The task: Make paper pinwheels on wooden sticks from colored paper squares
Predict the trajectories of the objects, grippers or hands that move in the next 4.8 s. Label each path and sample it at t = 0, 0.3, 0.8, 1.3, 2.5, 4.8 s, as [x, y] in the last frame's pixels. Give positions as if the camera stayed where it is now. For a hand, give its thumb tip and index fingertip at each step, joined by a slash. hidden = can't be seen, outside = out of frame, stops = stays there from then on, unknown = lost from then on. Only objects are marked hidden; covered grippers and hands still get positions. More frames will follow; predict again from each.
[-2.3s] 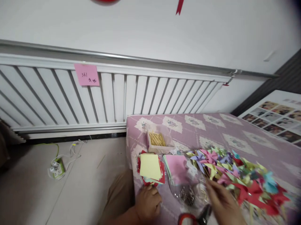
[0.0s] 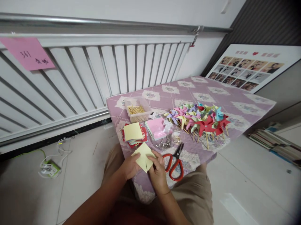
left hand: [142, 153]/[145, 151] [140, 152]/[145, 149] [132, 145]/[145, 150] [136, 150]/[145, 150] [146, 156]/[147, 152] [139, 157]/[141, 157]
right hand: [151, 162]/[147, 158] [150, 163]/[148, 160] [150, 163]/[148, 163] [150, 163]/[148, 163] [148, 161]/[146, 165] [148, 165]/[145, 162]

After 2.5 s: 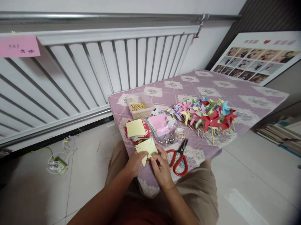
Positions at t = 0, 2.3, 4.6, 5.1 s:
left hand: [149, 152]/[150, 148] [142, 153]/[145, 153] [143, 155]/[145, 153] [144, 156]/[146, 154]
right hand: [152, 157]/[150, 161] [152, 161]/[149, 158] [146, 152]/[156, 140] [146, 153]/[157, 141]

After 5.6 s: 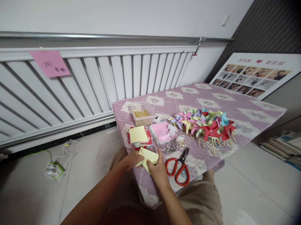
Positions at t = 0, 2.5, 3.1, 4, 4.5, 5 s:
yellow paper square with diagonal slits: [148, 157] [149, 163] [148, 162] [148, 162] [150, 163] [151, 163]
left hand: [145, 156]/[148, 156] [148, 163]/[150, 164] stops
right hand: [149, 159]/[158, 148] [155, 168]/[155, 170] [151, 162]/[154, 167] [150, 162]/[154, 155] [151, 162]/[160, 149] [151, 163]/[160, 150]

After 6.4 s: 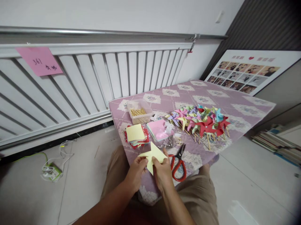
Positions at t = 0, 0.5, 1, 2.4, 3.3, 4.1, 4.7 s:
yellow paper square with diagonal slits: [153, 156] [153, 156] [153, 156] [146, 164] stops
left hand: [149, 160]/[149, 159] [152, 157]/[152, 156] [152, 158]/[154, 157] [143, 163]/[145, 164] stops
right hand: [153, 156]/[164, 149] [153, 155]/[163, 148] [152, 156]/[163, 149] [154, 169]/[151, 165] [147, 161]/[151, 167] [151, 159]/[152, 163] [150, 161]/[151, 166]

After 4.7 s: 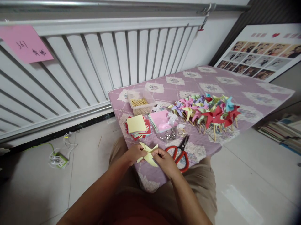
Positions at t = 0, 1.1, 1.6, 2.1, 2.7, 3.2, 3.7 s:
right hand: [152, 153]/[153, 157] [150, 152]/[152, 156] [150, 152]/[152, 156] [150, 152]/[153, 150] [151, 153]/[156, 138] [154, 149]/[159, 140] [161, 150]/[161, 145]

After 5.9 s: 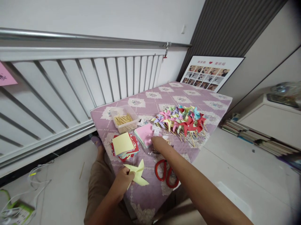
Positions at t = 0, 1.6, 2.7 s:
yellow paper square with diagonal slits: [137, 174] hidden [138, 162]
right hand: [147, 137]/[148, 134] [148, 176]/[146, 180] [140, 164]/[143, 168]

